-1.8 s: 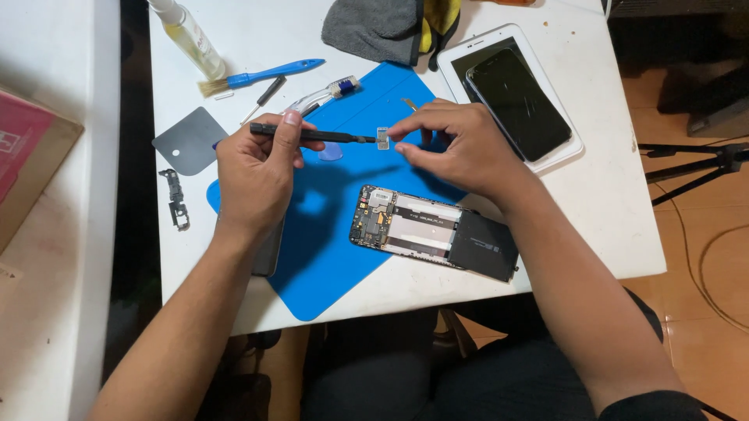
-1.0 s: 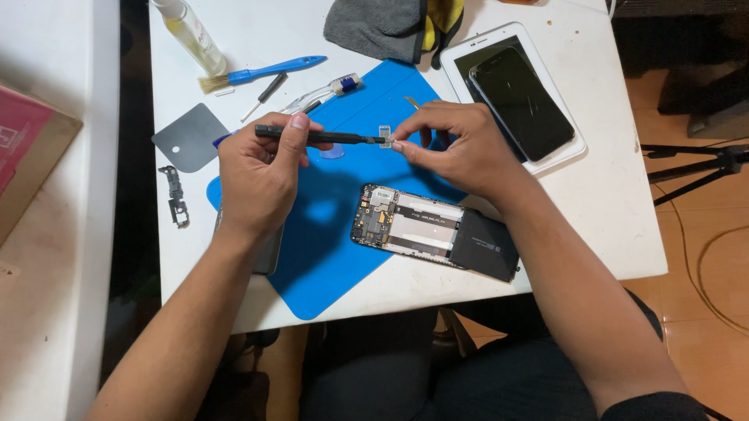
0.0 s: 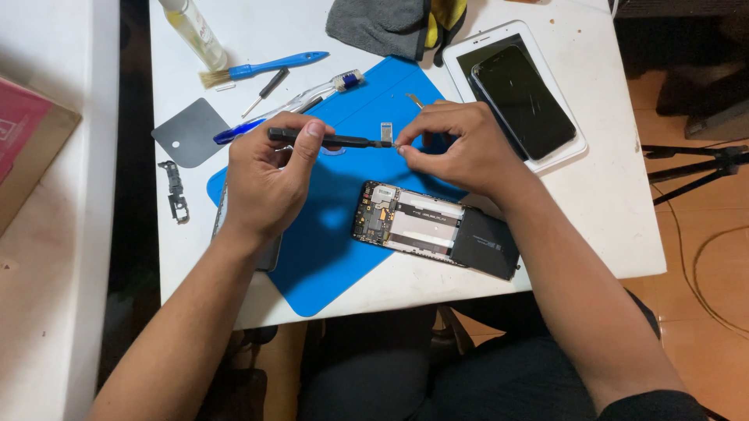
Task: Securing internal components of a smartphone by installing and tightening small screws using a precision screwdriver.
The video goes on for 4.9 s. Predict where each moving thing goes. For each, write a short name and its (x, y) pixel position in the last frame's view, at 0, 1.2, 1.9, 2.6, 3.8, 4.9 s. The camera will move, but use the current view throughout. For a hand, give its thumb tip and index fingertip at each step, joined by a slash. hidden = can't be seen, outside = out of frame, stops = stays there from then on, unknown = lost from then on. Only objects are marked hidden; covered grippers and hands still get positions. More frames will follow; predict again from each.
black precision screwdriver: (328, 139) (327, 139) (309, 127) (280, 111) (328, 153) (331, 154)
left hand: (309, 120)/(331, 129) (340, 143)/(336, 126) (319, 127)/(311, 109) (292, 113)/(238, 56) (339, 173)/(331, 115) (344, 177)/(339, 121)
right hand: (398, 144)/(394, 148) (400, 143)/(394, 147) (396, 148)/(384, 143) (407, 128)/(403, 125) stops

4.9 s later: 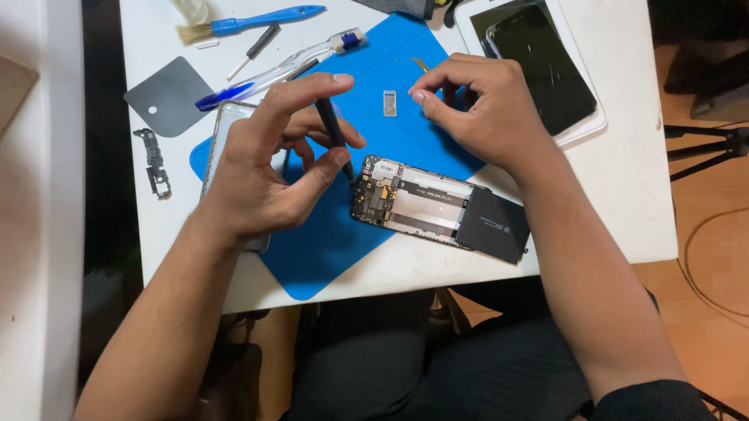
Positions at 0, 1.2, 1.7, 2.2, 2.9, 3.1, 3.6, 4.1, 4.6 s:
black precision screwdriver: (332, 126) (315, 108) (322, 112) (323, 112) (315, 117) (316, 125) (323, 139) (323, 140) (317, 133)
left hand: (345, 153)/(342, 87) (333, 116)/(279, 80) (335, 127)/(296, 89) (337, 128)/(308, 83) (333, 134)/(292, 33) (331, 145)/(301, 39) (331, 163)/(336, 72) (330, 163)/(337, 74) (336, 154)/(326, 83)
right hand: (416, 97)/(413, 95) (383, 167)/(388, 153) (388, 152)/(389, 148) (388, 158)/(383, 150) (391, 150)/(380, 141) (391, 151)/(382, 142) (389, 153)/(382, 145) (389, 154)/(383, 144) (388, 170)/(382, 150)

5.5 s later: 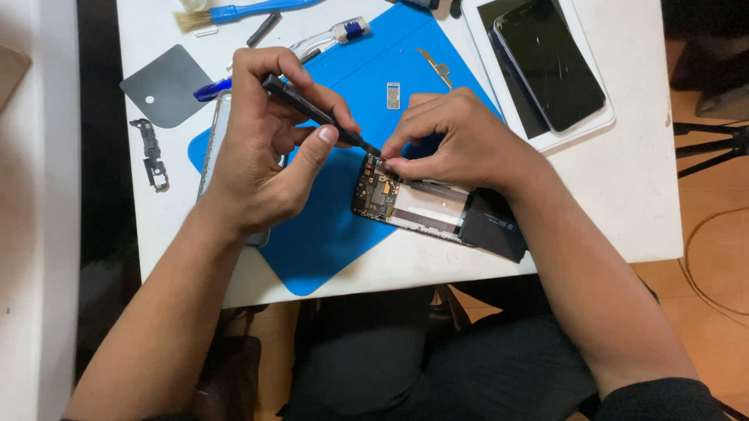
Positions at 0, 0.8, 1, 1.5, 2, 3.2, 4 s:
black precision screwdriver: (320, 117) (325, 119) (315, 119) (321, 131) (325, 133) (311, 119) (314, 120)
left hand: (335, 130)/(310, 89) (346, 139)/(326, 96) (333, 137)/(320, 89) (333, 149)/(330, 104) (340, 156)/(338, 104) (330, 135)/(306, 88) (327, 134)/(313, 76)
right hand: (383, 168)/(382, 164) (386, 171)/(380, 160) (384, 172)/(381, 160) (384, 165)/(379, 159) (382, 174)/(374, 167) (373, 188)/(374, 177) (375, 176)/(376, 174)

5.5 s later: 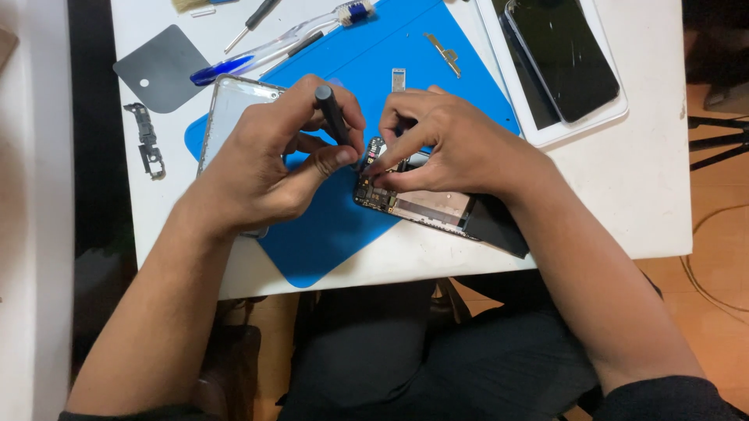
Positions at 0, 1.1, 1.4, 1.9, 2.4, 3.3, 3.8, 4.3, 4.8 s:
black precision screwdriver: (338, 124) (345, 125) (340, 138) (343, 139) (345, 133) (351, 143) (353, 145) (355, 141) (356, 137)
left hand: (351, 153)/(355, 128) (345, 159)/(358, 70) (362, 163)/(362, 120) (354, 138)/(360, 107) (363, 148)/(329, 102) (359, 145)/(350, 118) (371, 153)/(370, 129) (390, 170)/(387, 143) (391, 157)/(396, 137)
right hand: (376, 189)/(372, 182) (381, 187)/(372, 178) (378, 185)/(372, 179) (377, 191)/(362, 175) (377, 189)/(361, 160) (379, 181)/(364, 158) (378, 183)/(379, 161) (376, 187)/(377, 168) (380, 184)/(388, 168)

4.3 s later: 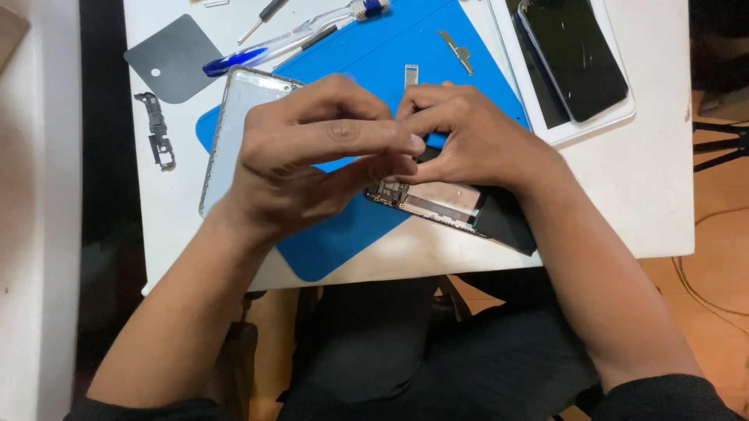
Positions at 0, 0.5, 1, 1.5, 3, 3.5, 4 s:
left hand: (411, 163)/(413, 135) (412, 150)/(420, 129) (388, 133)/(392, 98) (406, 146)/(388, 140) (407, 146)/(389, 118) (420, 153)/(401, 128) (420, 154)/(407, 119)
right hand: (388, 182)/(389, 163) (391, 179)/(400, 163) (390, 179)/(396, 158) (394, 175)/(387, 158) (390, 183)/(395, 158) (393, 173)/(390, 161) (394, 175)/(404, 164)

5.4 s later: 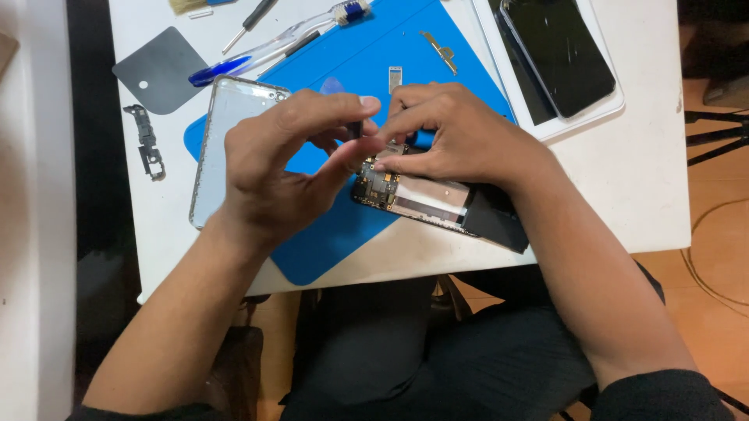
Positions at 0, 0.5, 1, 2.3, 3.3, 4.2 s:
black precision screwdriver: (357, 131) (357, 137) (358, 136) (312, 113) (357, 188) (362, 197)
left hand: (378, 143)/(367, 112) (376, 140)/(365, 123) (381, 137)/(368, 113) (334, 116)/(344, 98) (382, 198)/(386, 181) (372, 195)/(377, 191)
right hand: (377, 168)/(370, 150) (380, 153)/(372, 143) (391, 132)/(383, 132) (413, 95)/(418, 93) (408, 115)/(407, 114) (410, 99)/(412, 99)

